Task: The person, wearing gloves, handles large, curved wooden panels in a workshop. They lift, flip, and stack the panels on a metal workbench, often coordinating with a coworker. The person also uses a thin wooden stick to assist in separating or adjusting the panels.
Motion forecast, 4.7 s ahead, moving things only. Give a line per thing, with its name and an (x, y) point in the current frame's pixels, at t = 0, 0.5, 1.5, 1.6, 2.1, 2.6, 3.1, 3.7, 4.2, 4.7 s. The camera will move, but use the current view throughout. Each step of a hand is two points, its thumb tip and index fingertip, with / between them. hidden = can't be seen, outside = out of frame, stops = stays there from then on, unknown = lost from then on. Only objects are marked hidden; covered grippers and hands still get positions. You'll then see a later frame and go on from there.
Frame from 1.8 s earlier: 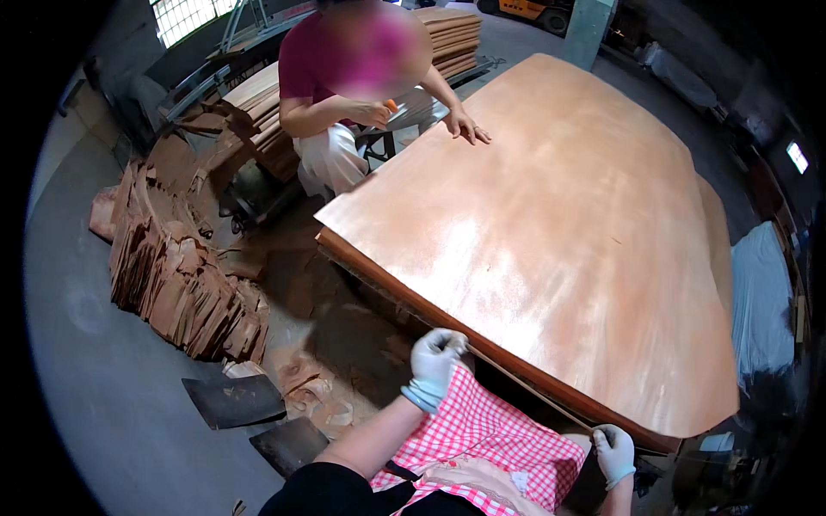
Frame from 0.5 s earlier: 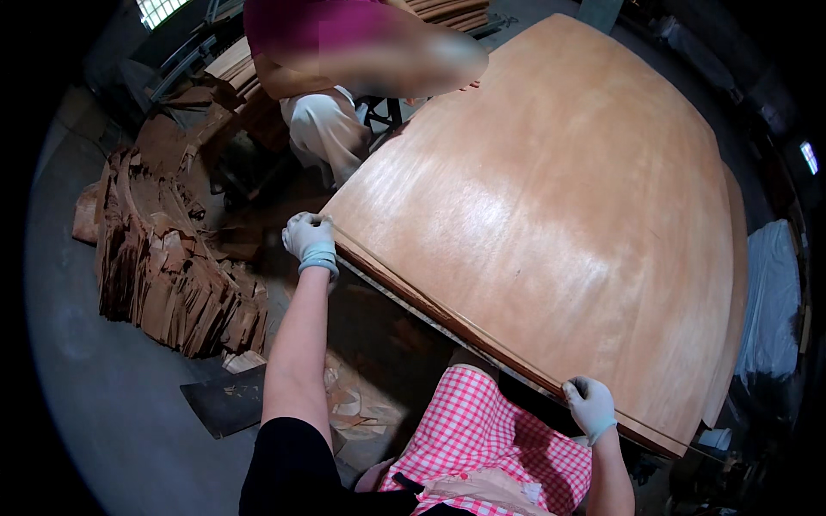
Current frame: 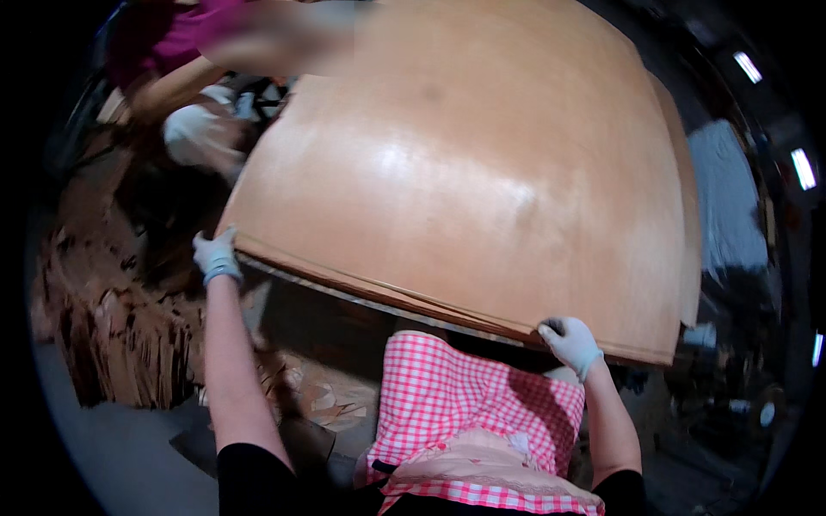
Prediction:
thin brown tape strip: (419, 302) (462, 315) (546, 330) (548, 330) (574, 334) (595, 338) (574, 335) (584, 341) stops
left hand: (231, 227)/(200, 232) (222, 226)/(193, 243) (499, 309)/(490, 256) (499, 309)/(490, 256) (553, 325)/(559, 286) (576, 327)/(579, 293) unknown
right hand: (541, 331)/(543, 330) (538, 335)/(547, 339) (599, 343)/(598, 342) (600, 343)/(600, 342) (591, 337)/(595, 336) (628, 349)/(625, 346) (657, 358)/(656, 355) (639, 377)/(642, 372) (650, 361)/(649, 358) (607, 310)/(623, 293)

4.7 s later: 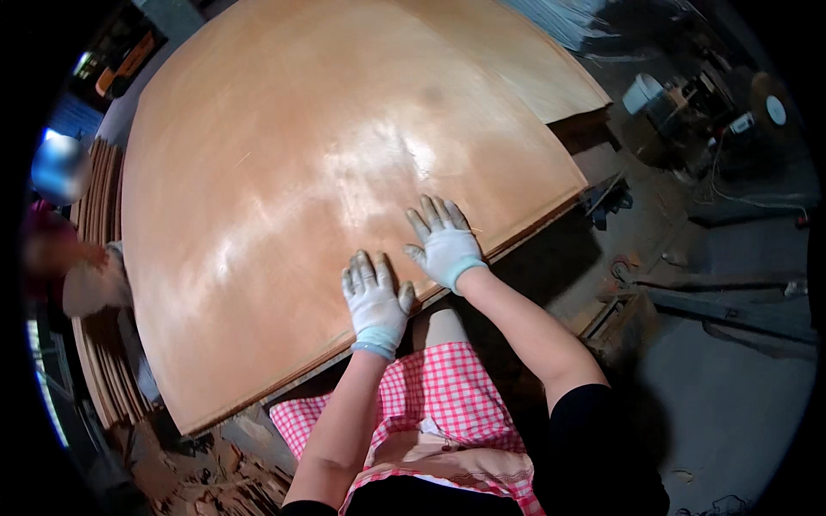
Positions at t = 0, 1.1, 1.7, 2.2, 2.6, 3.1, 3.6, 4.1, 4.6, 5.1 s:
thin brown tape strip: (413, 298) (372, 298) stops
right hand: (410, 238)/(416, 199) (315, 313)/(309, 276) (327, 300)/(319, 265) (329, 298)/(319, 264) (333, 302)/(323, 268) (315, 311)/(312, 277) (390, 236)/(403, 196) (492, 190)/(506, 166) (532, 181)/(553, 171) (362, 270)/(356, 237)

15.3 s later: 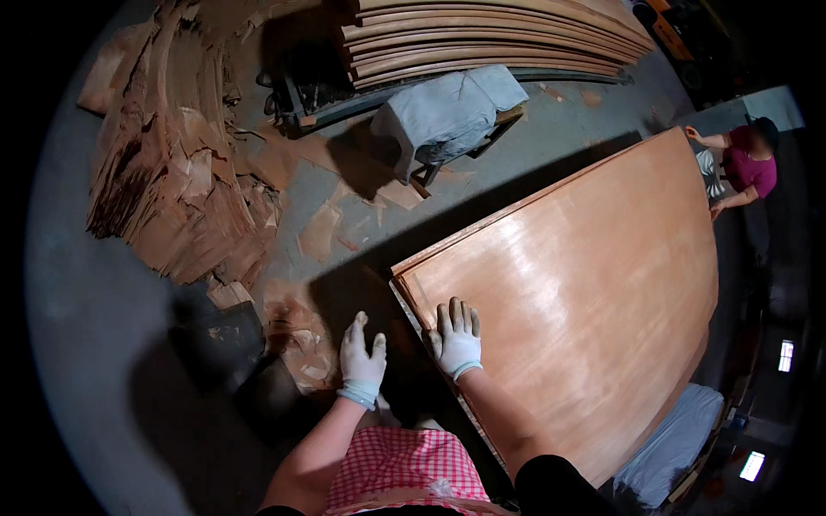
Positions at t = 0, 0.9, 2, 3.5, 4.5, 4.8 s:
large wood veneer sheet: (587, 294) (580, 276) (598, 294) (580, 313) (589, 296) (592, 290)
thin brown tape strip: (467, 391) (467, 391) (453, 405) (430, 402) (446, 404) (448, 401)
left hand: (380, 336)/(361, 314) (418, 314)/(386, 284) (431, 309)/(419, 294) (411, 300)/(400, 309) (416, 291)/(403, 288) (420, 304)/(414, 291)
right hand: (433, 332)/(444, 306) (455, 281)/(440, 269) (457, 297)/(455, 274) (491, 440)/(479, 433) (480, 373)/(462, 372) (475, 316)/(482, 299)

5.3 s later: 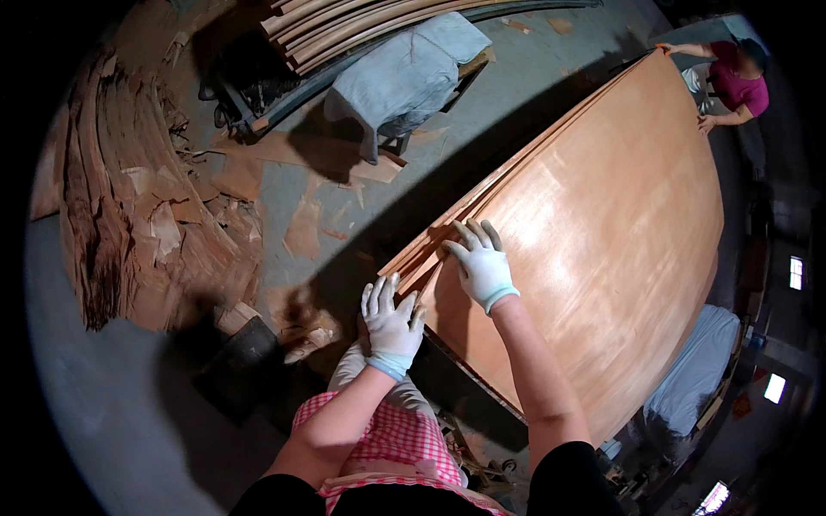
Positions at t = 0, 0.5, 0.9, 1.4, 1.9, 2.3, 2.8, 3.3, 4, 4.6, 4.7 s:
large wood veneer sheet: (596, 248) (593, 248) (585, 243) (586, 244) (599, 248) (594, 275) (578, 284) (579, 271) (594, 248) (598, 241) (598, 242)
thin brown tape strip: (480, 377) (482, 376) (473, 370) (475, 371) (491, 384) (493, 379) (481, 379) (469, 370) (471, 370) (492, 395) (493, 395)
left hand: (422, 308)/(413, 296) (434, 317)/(409, 290) (416, 291)/(405, 304) (412, 310)/(398, 303) (448, 326)/(412, 291) (456, 323)/(447, 326) (404, 295)/(401, 300) (411, 297)/(410, 304) (398, 331)/(399, 333) (446, 313)/(433, 302) (430, 301)/(424, 301)
right hand: (466, 261)/(448, 244) (461, 262)/(457, 254) (446, 249)/(445, 244) (455, 248)/(439, 240) (478, 263)/(465, 256) (456, 380)/(453, 370) (530, 414)/(519, 401) (530, 410)/(523, 404) (437, 265)/(420, 248) (460, 275)/(453, 271) (449, 273)/(441, 266)

